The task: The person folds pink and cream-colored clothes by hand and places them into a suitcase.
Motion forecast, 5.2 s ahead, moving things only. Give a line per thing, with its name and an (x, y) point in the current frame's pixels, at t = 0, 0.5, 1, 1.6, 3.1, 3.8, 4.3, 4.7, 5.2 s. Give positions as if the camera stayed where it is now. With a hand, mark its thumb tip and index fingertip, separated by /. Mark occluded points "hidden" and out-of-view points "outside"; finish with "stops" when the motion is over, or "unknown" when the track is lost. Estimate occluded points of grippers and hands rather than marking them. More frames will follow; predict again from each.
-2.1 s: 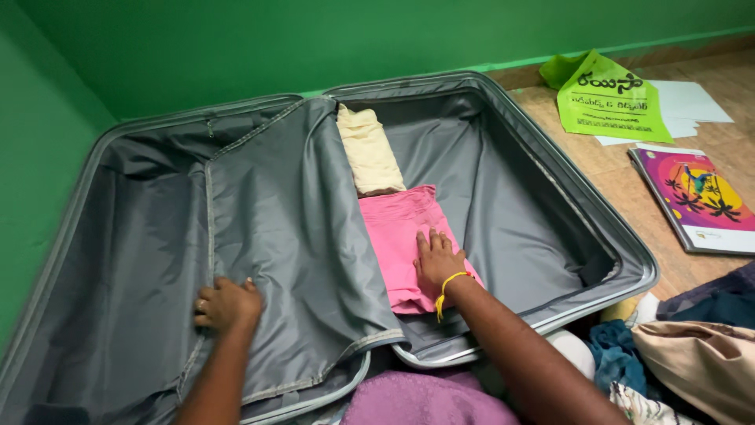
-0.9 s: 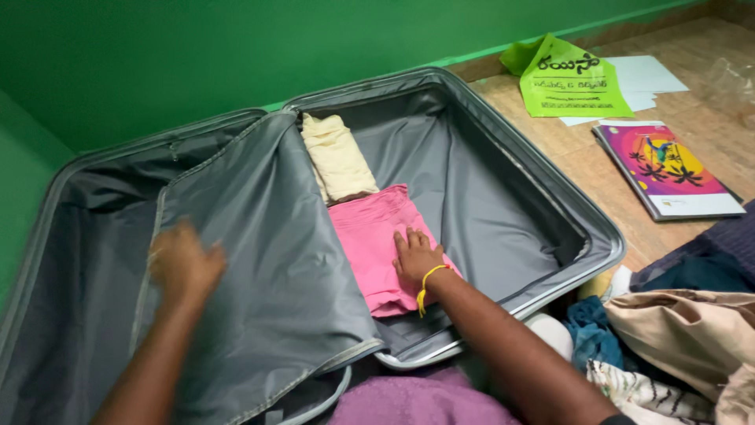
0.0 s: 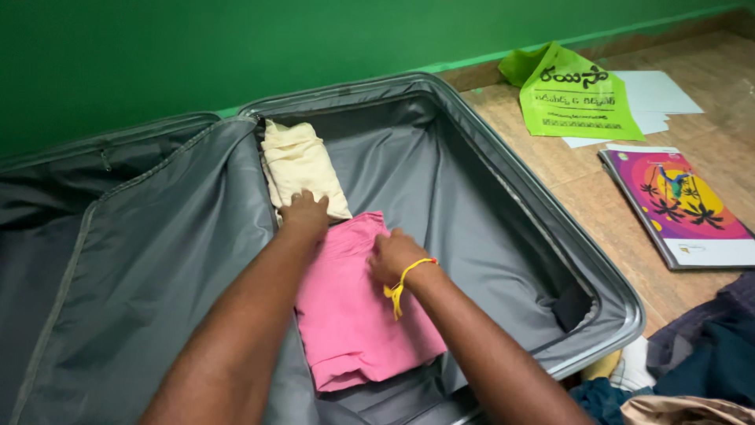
folded pink garment: (360, 303) (355, 293) (360, 297) (363, 301) (403, 252) (386, 261) (376, 248) (386, 237) (387, 251)
left hand: (324, 223)/(323, 192) (311, 207)/(315, 175) (308, 223)/(315, 186) (308, 231)/(317, 193) (324, 215)/(356, 229) (343, 242)/(343, 217) (324, 235)/(318, 211) (338, 238)/(339, 225) (347, 249)/(341, 219)
right hand: (367, 266)/(381, 247) (361, 268)/(377, 223) (372, 271)/(363, 218) (369, 274)/(370, 263) (446, 232)/(415, 228) (445, 215)/(402, 214) (462, 210)/(400, 221) (430, 238)/(411, 231) (433, 218)/(403, 221)

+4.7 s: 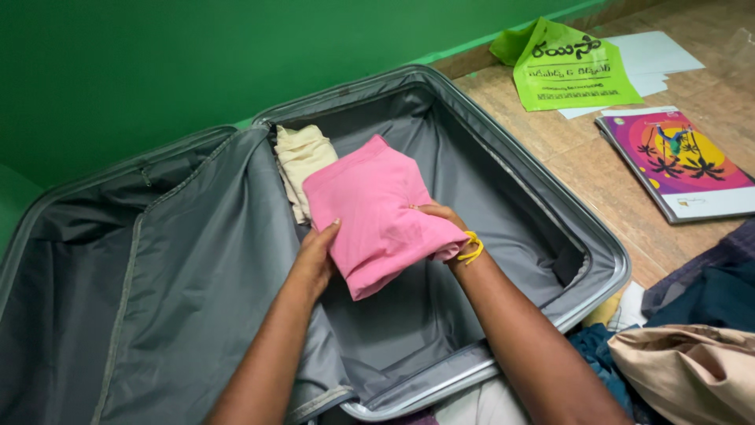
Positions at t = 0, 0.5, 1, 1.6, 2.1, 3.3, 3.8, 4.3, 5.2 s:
folded pink garment: (377, 215) (377, 225) (369, 229) (371, 233) (370, 232) (359, 191) (380, 209) (385, 219) (384, 242)
left hand: (337, 221)/(339, 211) (345, 228)/(339, 205) (343, 232)/(332, 207) (343, 233)/(335, 212) (343, 233)/(336, 213) (359, 194)/(362, 144) (413, 237)/(411, 196) (345, 205)/(366, 209) (352, 246)/(347, 220)
right hand: (419, 213)/(403, 210) (418, 194)/(394, 200) (404, 212)/(392, 211) (405, 193)/(380, 204) unknown

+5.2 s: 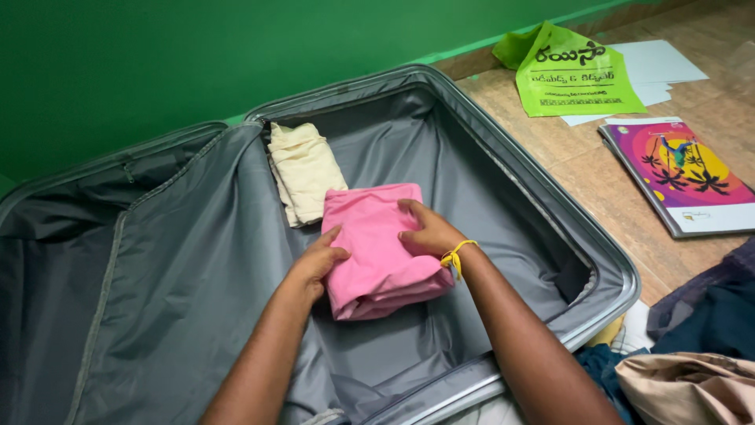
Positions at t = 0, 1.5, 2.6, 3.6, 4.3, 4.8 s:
folded pink garment: (381, 250) (386, 127) (377, 143) (380, 140) (382, 136) (382, 145)
left hand: (347, 254)/(342, 225) (389, 149)/(355, 130) (361, 167)/(336, 155) (342, 151)/(317, 131) (336, 178)/(312, 139) (338, 176)/(314, 140)
right hand: (401, 237)/(399, 201) (412, 129)/(396, 104) (408, 145)/(395, 120) (359, 158)/(367, 130) (353, 166)/(352, 141) (352, 170)/(353, 142)

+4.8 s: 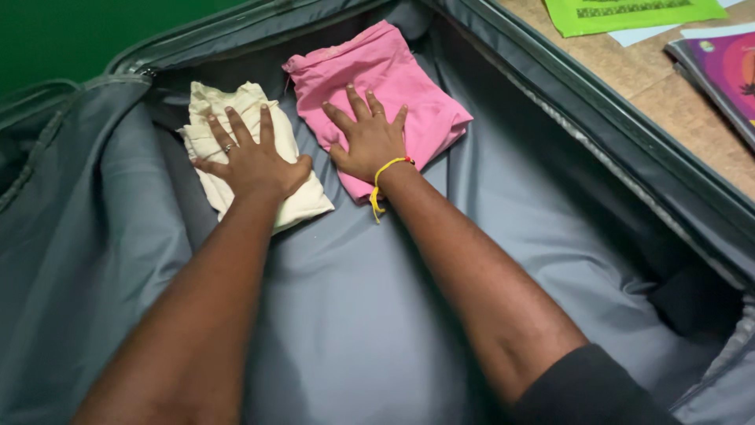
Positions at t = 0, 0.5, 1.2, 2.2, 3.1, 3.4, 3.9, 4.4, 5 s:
folded cream garment: (251, 157) (257, 171) stops
left hand: (309, 162)/(263, 107) (301, 153)/(249, 112) (319, 184)/(271, 140) (323, 231)/(294, 178) (336, 215)/(282, 147) (328, 233)/(266, 159) (333, 239)/(268, 170) (430, 413)/(374, 317) outside
right hand: (329, 151)/(325, 104) (330, 129)/(353, 115) (348, 155)/(372, 131) (374, 217)/(375, 147) (361, 175)/(371, 122) (358, 270)/(351, 203) (374, 278)/(369, 226) (444, 416)/(436, 359) outside

